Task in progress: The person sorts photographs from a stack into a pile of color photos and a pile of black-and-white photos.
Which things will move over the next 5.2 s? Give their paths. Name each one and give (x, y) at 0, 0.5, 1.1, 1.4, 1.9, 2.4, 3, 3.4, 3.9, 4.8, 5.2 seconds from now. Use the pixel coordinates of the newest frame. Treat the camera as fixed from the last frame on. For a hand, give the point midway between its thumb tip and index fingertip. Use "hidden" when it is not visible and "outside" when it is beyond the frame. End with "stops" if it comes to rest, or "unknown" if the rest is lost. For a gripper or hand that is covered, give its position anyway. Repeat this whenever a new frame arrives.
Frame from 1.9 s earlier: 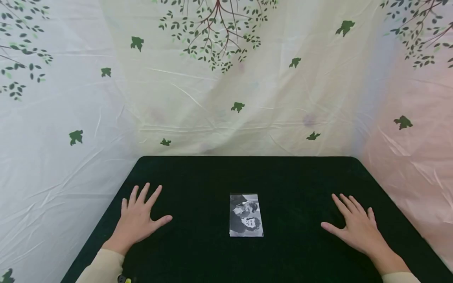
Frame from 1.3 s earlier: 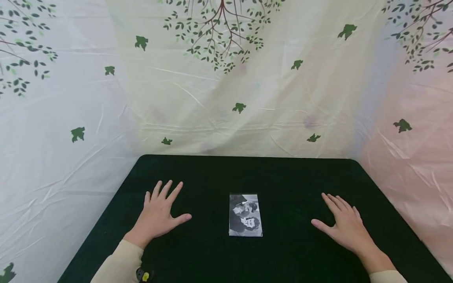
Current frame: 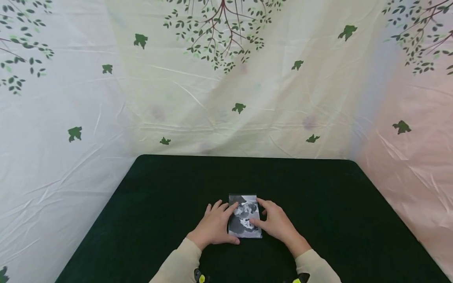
black-and-white close-up photo of two people: (245, 215) (245, 214) (245, 214) (245, 213) (245, 213) (244, 211) (245, 210) (247, 207) (247, 205) (234, 203) (221, 204)
left hand: (240, 221) (239, 219) (237, 220) (237, 220) (238, 220) (238, 220) (237, 218) (236, 209) (233, 201) (220, 199) (206, 199)
right hand: (254, 209) (254, 209) (255, 210) (254, 209) (254, 208) (256, 202) (259, 200) (261, 199) (261, 199) (248, 199) (234, 200)

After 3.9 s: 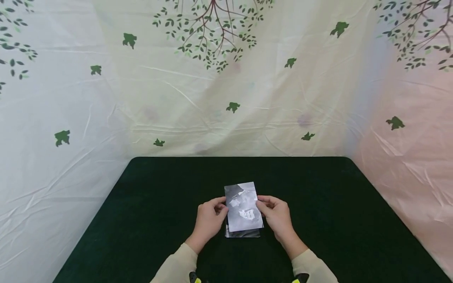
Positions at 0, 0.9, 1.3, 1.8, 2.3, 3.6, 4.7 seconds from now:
black-and-white close-up photo of two people: (243, 206) (230, 205) (216, 206) (202, 208) (200, 212) stops
left hand: (228, 202) (216, 201) (201, 202) (189, 203) (188, 207) (187, 209) (187, 210)
right hand: (257, 199) (244, 200) (230, 202) (216, 205) (214, 208) (212, 210) (212, 211)

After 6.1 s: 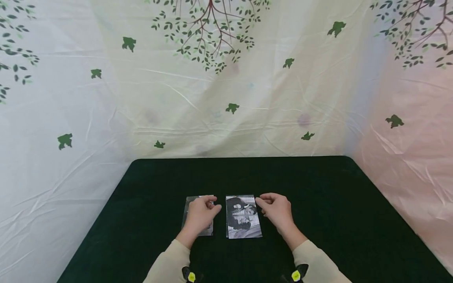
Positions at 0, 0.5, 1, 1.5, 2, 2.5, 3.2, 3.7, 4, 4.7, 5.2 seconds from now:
black-and-white photo with striped clothing: (243, 216) (243, 216) (243, 216) (242, 217) (242, 217) (242, 216) (241, 216) (240, 216) (240, 215) (241, 210) (233, 208)
left hand: (219, 202) (227, 207) (228, 210) (229, 211) (229, 212) (229, 210) (229, 208) (229, 207) (228, 207) (227, 203) (219, 201)
right hand: (258, 198) (260, 204) (256, 208) (255, 211) (254, 212) (254, 209) (254, 208) (254, 208) (255, 207) (255, 202) (249, 202)

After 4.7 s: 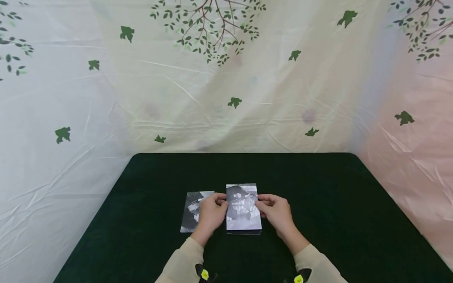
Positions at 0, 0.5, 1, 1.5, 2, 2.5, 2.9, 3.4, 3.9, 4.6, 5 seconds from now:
black-and-white photo with striped clothing: (243, 207) (235, 205) (221, 207) (206, 209) (200, 210) (198, 211) stops
left hand: (228, 200) (220, 198) (206, 199) (192, 203) (187, 204) (185, 205) (186, 205) (186, 207) (186, 207) (186, 207) (189, 204)
right hand: (257, 199) (250, 199) (236, 202) (220, 205) (215, 206) (211, 208) (212, 207) (212, 208) (211, 208) (212, 208) (234, 191)

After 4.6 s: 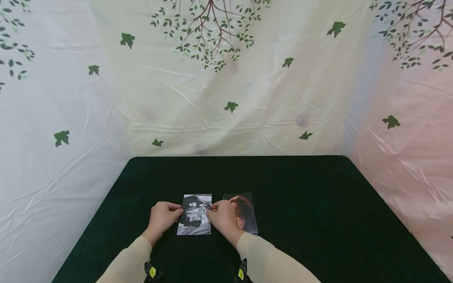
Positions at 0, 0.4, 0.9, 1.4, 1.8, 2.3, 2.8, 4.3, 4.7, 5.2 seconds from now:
color portrait photo of a red-haired woman: (240, 213) (240, 213) (240, 213) (240, 213) (238, 214) (239, 214) (238, 213) (249, 205) (269, 207) (285, 210)
left hand: (183, 209) (186, 205) (217, 203) (224, 206) (226, 210) (226, 209) (226, 209) (235, 201) (255, 204) (271, 207)
right hand: (210, 209) (230, 192) (256, 199) (252, 205) (251, 208) (249, 210) (250, 208) (263, 198) (282, 198) (298, 203)

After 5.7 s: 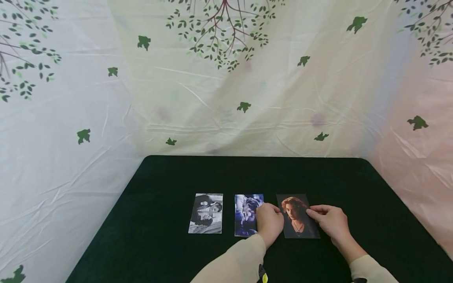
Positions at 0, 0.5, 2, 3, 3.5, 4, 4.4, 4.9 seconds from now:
left hand: (281, 212) (281, 212) (247, 197) (236, 210) (238, 212) stops
right hand: (309, 208) (308, 210) (293, 207) (262, 216) stops

